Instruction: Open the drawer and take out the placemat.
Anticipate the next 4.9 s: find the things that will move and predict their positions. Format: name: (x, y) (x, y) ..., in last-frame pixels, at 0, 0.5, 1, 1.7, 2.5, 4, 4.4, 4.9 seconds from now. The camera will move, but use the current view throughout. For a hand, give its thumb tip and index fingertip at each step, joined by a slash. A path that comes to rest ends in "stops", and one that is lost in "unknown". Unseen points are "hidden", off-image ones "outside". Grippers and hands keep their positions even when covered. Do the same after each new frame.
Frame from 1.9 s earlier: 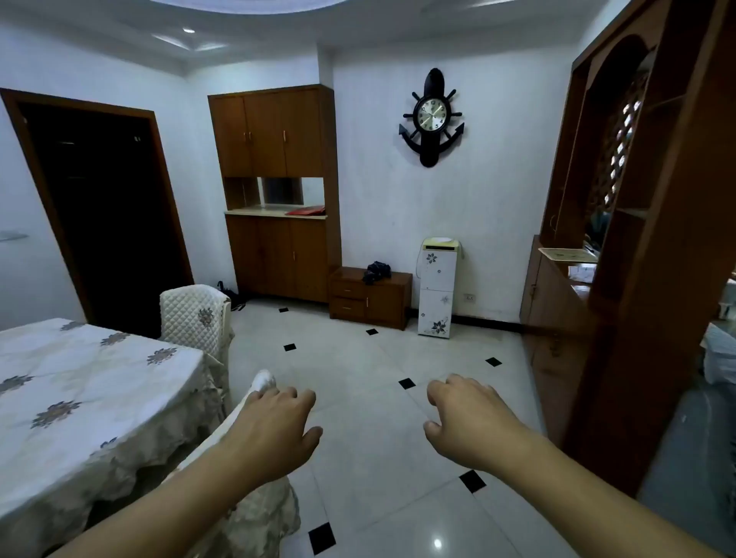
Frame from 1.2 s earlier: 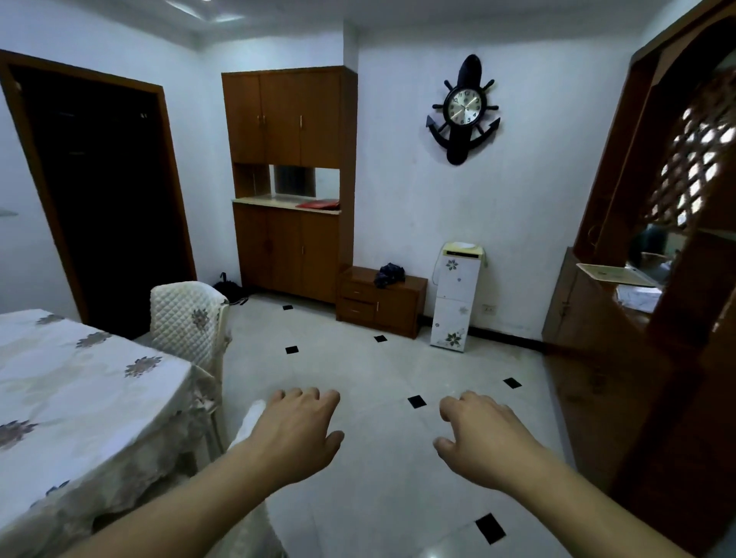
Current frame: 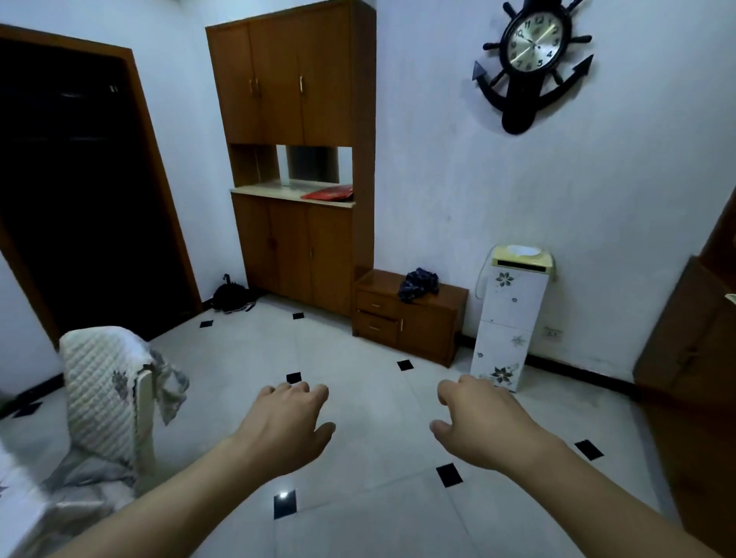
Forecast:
wooden drawer: (377, 305) (377, 305) (377, 305) (377, 305) (377, 305) (370, 286) (373, 264) (373, 264)
left hand: (335, 419)/(321, 398) (349, 288)/(341, 281) (365, 250)/(358, 247) (360, 225)/(357, 224) (375, 242)/(374, 242) (356, 317)/(359, 318) (360, 302)/(356, 302) (357, 306)/(351, 306)
right hand: (428, 412)/(441, 399) (399, 287)/(408, 284) (402, 248)/(407, 247) (383, 225)/(388, 225) (388, 242)/(391, 243) (361, 314)/(363, 315) (375, 305)/(381, 307) (376, 309)/(380, 314)

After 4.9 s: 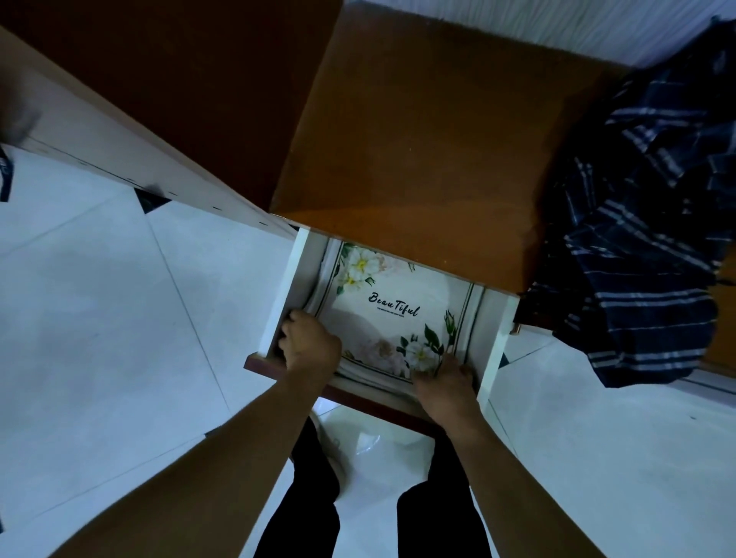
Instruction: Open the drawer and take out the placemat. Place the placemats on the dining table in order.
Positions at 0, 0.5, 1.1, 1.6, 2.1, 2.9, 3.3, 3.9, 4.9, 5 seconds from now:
white placemat with corner roses: (391, 311) (370, 321) (358, 382) (371, 376) (347, 517) hidden hidden hidden hidden hidden
left hand: (323, 341)/(298, 324) (291, 350)/(291, 346) (266, 445)/(281, 429) (286, 380)/(283, 373) (84, 539)/outside unknown
right hand: (416, 374)/(434, 364) (420, 368)/(441, 361) (436, 418)/(451, 424) (438, 412)/(441, 425) outside unknown

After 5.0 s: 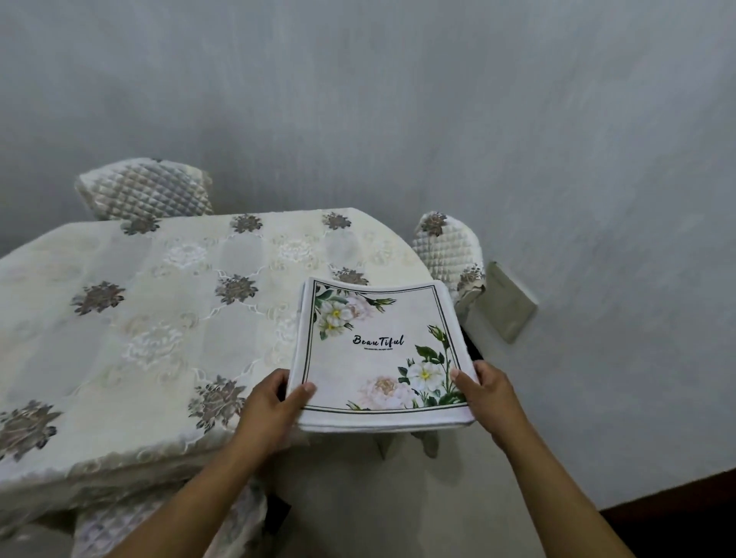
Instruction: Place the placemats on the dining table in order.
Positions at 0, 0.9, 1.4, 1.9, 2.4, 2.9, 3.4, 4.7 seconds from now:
white placemat with corner roses: (379, 350) (380, 326) (380, 326) (364, 324) (174, 351) (125, 331) (135, 367) (144, 372)
left hand: (311, 382)/(304, 391) (345, 358)/(337, 362) (342, 361)/(338, 365) (317, 351)/(315, 355) (72, 413)/(55, 424) (14, 384)/(3, 393) (45, 412)/(36, 421) (95, 392)/(83, 372)
right hand: (453, 370)/(453, 373) (425, 338)/(434, 343) (431, 333)/(436, 335) (412, 326)/(416, 333) (260, 344)/(268, 363) (205, 329)/(213, 347) (198, 366)/(204, 379) (160, 382)/(178, 357)

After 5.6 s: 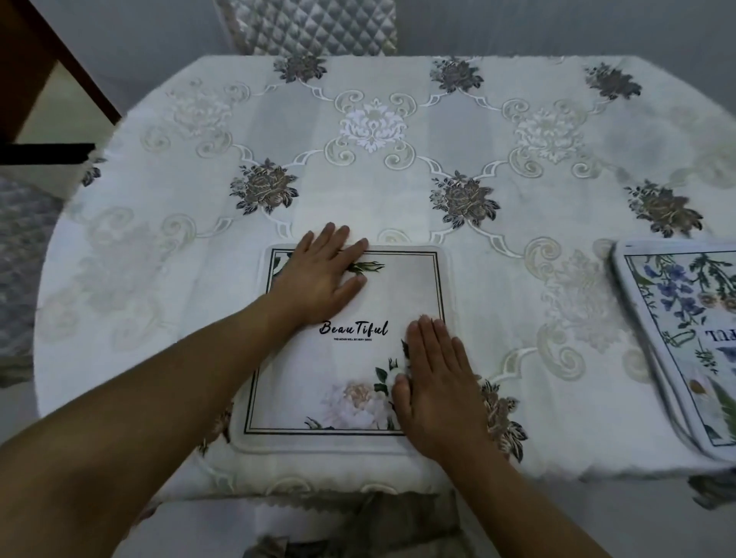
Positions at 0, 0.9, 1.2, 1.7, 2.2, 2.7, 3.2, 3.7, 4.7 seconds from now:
blue wildflower placemat: (696, 334) (696, 334) (696, 334) (696, 334) (696, 334) (696, 334) (696, 334) (696, 334) (689, 347)
left hand: (359, 276)/(362, 240) (314, 289)/(299, 248) (301, 387)/(283, 334) (287, 416)/(277, 356) outside outside outside (735, 378)/(691, 353) outside
right hand: (402, 374)/(417, 325) (422, 299)/(433, 257) (430, 428)/(441, 373) (471, 442)/(482, 428) outside unknown

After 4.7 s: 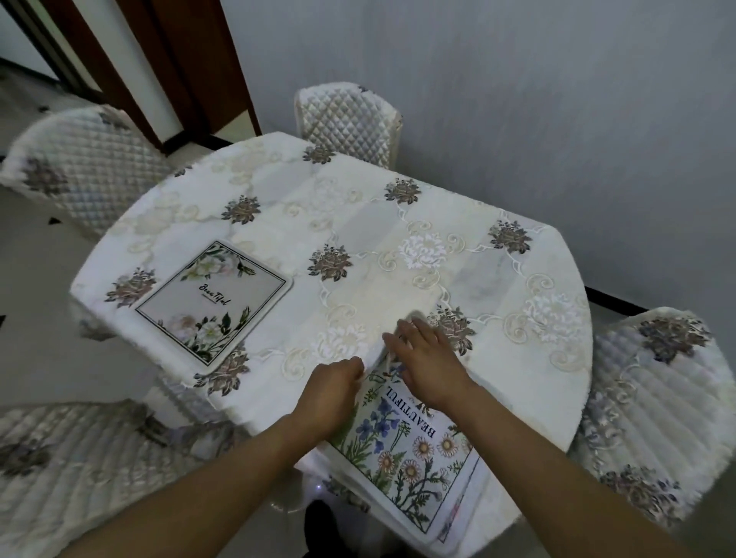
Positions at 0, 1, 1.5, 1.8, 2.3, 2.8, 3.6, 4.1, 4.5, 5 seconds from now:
blue wildflower placemat: (403, 428) (455, 419) (496, 420) (535, 389) (559, 342) (568, 298) (527, 301) (510, 313) stops
left hand: (359, 380)/(355, 386) (377, 468)/(370, 479) (432, 442)/(430, 453) (477, 420)/(474, 433) (513, 381)/(514, 400) (572, 352)/(579, 370) (541, 352)/(550, 369) (524, 371)/(520, 378) (530, 331)/(503, 325) (524, 337)/(492, 331)
right hand: (404, 369)/(388, 334) (539, 410)/(541, 426) (597, 429)/(595, 435) (647, 390)/(659, 407) (675, 335)/(675, 347) (639, 261)/(643, 269) (577, 262)/(582, 267) (555, 280)/(553, 272) (529, 327)/(505, 312) (535, 288)/(512, 275)

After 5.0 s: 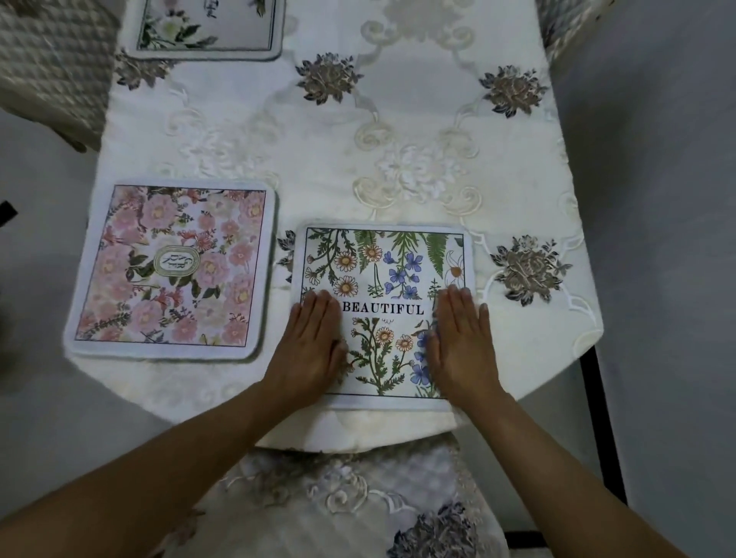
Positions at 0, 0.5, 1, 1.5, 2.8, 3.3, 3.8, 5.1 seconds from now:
pink floral placemat: (175, 265) (175, 265) (175, 265) (175, 265) (175, 265) (175, 265) (175, 265) (159, 240)
left hand: (342, 340)/(331, 298) (378, 259)/(374, 225) (330, 271)/(312, 235) (306, 382)/(302, 330) outside (54, 242)/(86, 216) (102, 203)/(133, 191) (133, 135)/(124, 131)
right hand: (433, 328)/(443, 292) (381, 251)/(388, 216) (435, 287)/(453, 250) (427, 391)/(446, 359) (115, 364)/(138, 364) (164, 350)/(178, 352) (154, 340)/(176, 339) (83, 323)/(60, 331)

